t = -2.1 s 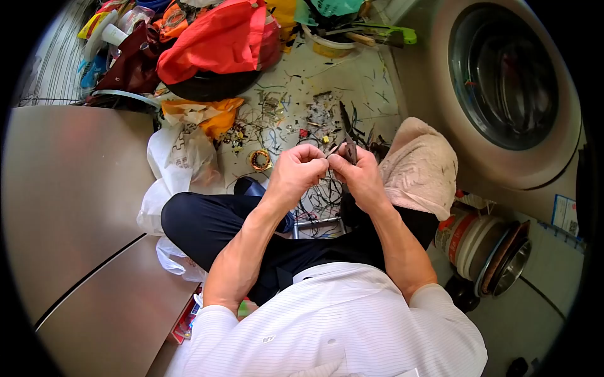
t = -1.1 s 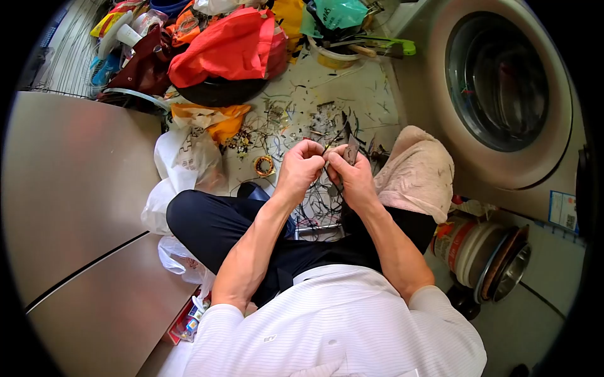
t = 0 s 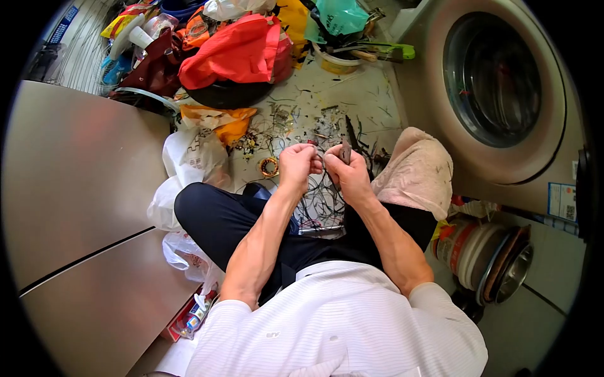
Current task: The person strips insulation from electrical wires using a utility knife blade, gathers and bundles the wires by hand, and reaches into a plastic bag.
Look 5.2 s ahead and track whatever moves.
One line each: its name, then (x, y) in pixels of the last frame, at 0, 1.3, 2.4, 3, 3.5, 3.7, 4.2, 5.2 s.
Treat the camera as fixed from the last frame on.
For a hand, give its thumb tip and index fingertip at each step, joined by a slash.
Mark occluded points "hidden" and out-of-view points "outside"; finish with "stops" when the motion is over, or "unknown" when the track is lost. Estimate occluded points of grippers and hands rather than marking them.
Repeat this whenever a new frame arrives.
metal utility knife: (345, 154) (344, 165) (365, 151) (358, 155) (353, 151) (351, 154) (369, 146) (451, 168)
thin black wire: (321, 157) (310, 140) (339, 155) (335, 156) (332, 155) (334, 156) (340, 159) (415, 174)
left hand: (313, 148)/(316, 149) (305, 136)/(308, 134) (332, 158)/(335, 156) (332, 159)/(335, 158) (327, 159)/(328, 161) (328, 162)/(327, 160) (332, 167)/(333, 166) (408, 187)/(409, 193)
right hand: (327, 155)/(327, 160) (328, 166)/(330, 160) (355, 134)/(350, 144) (348, 137)/(342, 147) (336, 155)/(335, 160) (338, 158)/(338, 160) (351, 143)/(350, 150) (448, 175)/(440, 167)

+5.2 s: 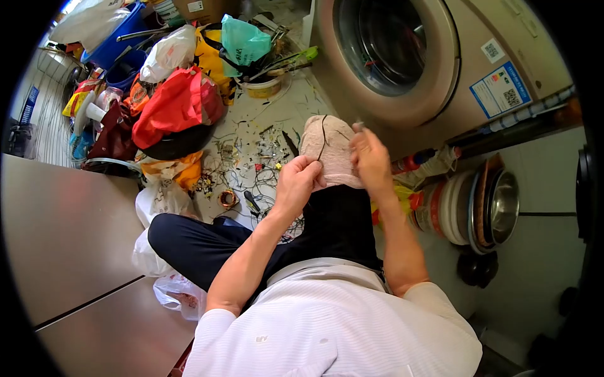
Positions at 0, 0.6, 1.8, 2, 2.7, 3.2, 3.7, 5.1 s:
metal utility knife: (359, 130) (346, 149) (331, 156) (341, 161) (335, 158) (339, 154) stops
thin black wire: (322, 149) (334, 148) (331, 149) (336, 150) (334, 150) (337, 148) (334, 147) (337, 152)
right hand: (355, 136)/(351, 134) (347, 156)/(348, 139) (339, 163)/(339, 149) (347, 166)/(345, 153) (342, 166)/(343, 154) (347, 163)/(346, 150) (349, 159)/(349, 146) (347, 165)/(348, 153)

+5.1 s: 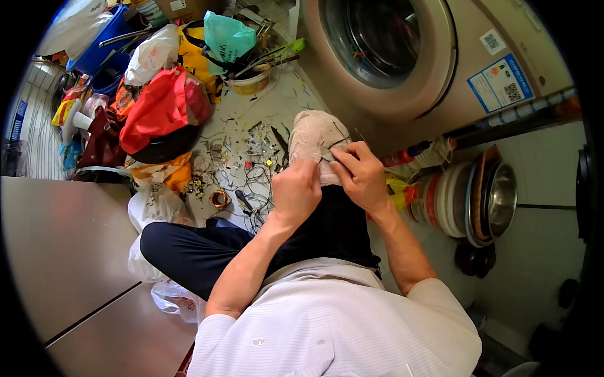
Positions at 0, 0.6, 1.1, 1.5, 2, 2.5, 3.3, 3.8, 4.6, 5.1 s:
metal utility knife: (329, 156) (334, 160) (329, 158) (329, 160) (328, 161) (341, 162) (325, 163) (324, 162) (306, 164) (249, 155)
thin black wire: (326, 151) (325, 158) (324, 154) (322, 157) (324, 154) (322, 154) (322, 153) (323, 151) (274, 173) (225, 168)
left hand: (318, 169)/(317, 168) (317, 172)/(319, 181) (314, 163)/(315, 173) (310, 170)/(312, 180) (315, 171)/(315, 176) (313, 165)/(317, 177) (312, 167)/(310, 168) (313, 167)/(314, 173) (266, 180)/(270, 187) (215, 173)/(220, 171)
right hand: (337, 165)/(337, 152) (342, 164)/(343, 152) (336, 166)/(335, 153) (335, 168)/(336, 155) (334, 169)/(333, 157) (343, 164)/(342, 150) (332, 171)/(331, 158) (333, 170)/(332, 158) (292, 173)/(288, 164) (235, 172)/(234, 169)

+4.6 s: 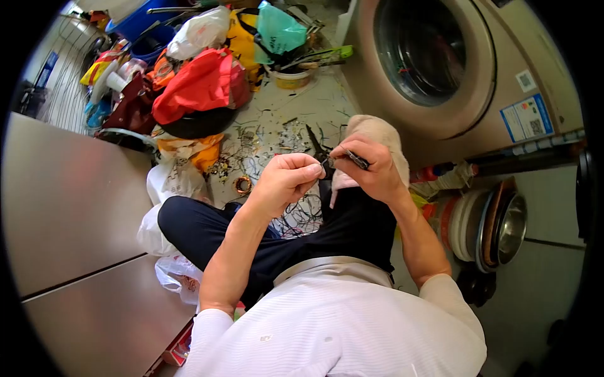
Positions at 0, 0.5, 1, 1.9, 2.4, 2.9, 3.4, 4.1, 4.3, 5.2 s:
metal utility knife: (356, 159) (303, 141) (287, 131) (292, 125) (291, 134) (288, 140) (315, 125) (296, 135) stops
thin black wire: (326, 161) (276, 148) (264, 138) (274, 136) (276, 142) (280, 142) (273, 137) (276, 141) stops
left hand: (318, 166)/(320, 174) (268, 150)/(272, 150) (258, 140)/(257, 138) (269, 138)/(269, 139) (273, 144)/(272, 143) (276, 144)/(277, 146) (269, 138)/(273, 143) (271, 140)/(274, 145) (271, 140)/(274, 146) (271, 145)/(275, 149)
right hand: (340, 165)/(339, 156) (286, 154)/(285, 151) (271, 139)/(268, 141) (278, 134)/(276, 135) (281, 141)/(280, 144) (286, 144)/(287, 136) (299, 127)/(298, 127) (281, 142)/(280, 141) stops

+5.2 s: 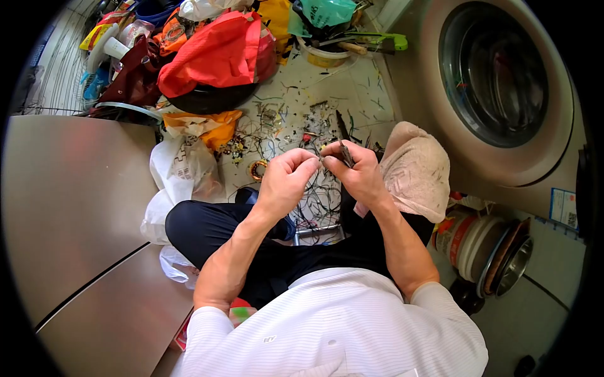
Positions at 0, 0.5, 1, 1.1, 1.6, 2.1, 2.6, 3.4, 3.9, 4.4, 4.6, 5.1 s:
metal utility knife: (346, 156) (345, 153) (342, 162) (346, 159) (347, 163) (345, 162) (343, 163) (396, 142) (347, 164) (373, 155) (356, 171) (343, 173)
thin black wire: (320, 158) (321, 161) (318, 163) (319, 162) (321, 164) (322, 167) (323, 167) (311, 177) (316, 166) (324, 180) (322, 174) (323, 172)
left hand: (316, 160)/(320, 165) (314, 157)/(317, 162) (314, 161)/(316, 166) (315, 161)/(316, 164) (316, 167)/(317, 168) (318, 170)/(318, 168) (320, 168)/(317, 169) (307, 173)/(307, 175) (311, 166)/(313, 167) (318, 181)/(319, 183) (315, 175)/(317, 178) (317, 175)/(320, 176)
right hand: (329, 160)/(326, 153) (329, 165)/(327, 164) (326, 163)/(329, 158) (327, 163)/(330, 157) (329, 164)/(327, 156) (329, 170)/(324, 166) (328, 169)/(330, 165) (372, 143)/(369, 139) (323, 171)/(321, 162) (356, 151)/(357, 146) (337, 172)/(335, 164) (328, 174)/(324, 169)

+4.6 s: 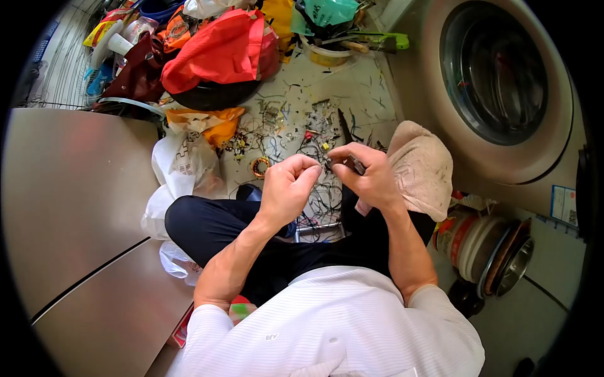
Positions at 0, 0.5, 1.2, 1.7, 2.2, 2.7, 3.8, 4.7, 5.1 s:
metal utility knife: (357, 166) (344, 168) (397, 140) (348, 165) (347, 166) (349, 169) (351, 162) (363, 159) (368, 156)
thin black wire: (323, 169) (324, 167) (310, 170) (322, 169) (320, 171) (321, 171) (325, 167) (336, 162) (338, 163)
right hand: (338, 167)/(335, 158) (329, 168)/(325, 164) (386, 132)/(385, 131) (330, 173)/(322, 163) (325, 176)/(322, 174) (326, 175)/(327, 171) (330, 168)/(330, 170) (345, 154)/(336, 152) (345, 153)/(341, 160)

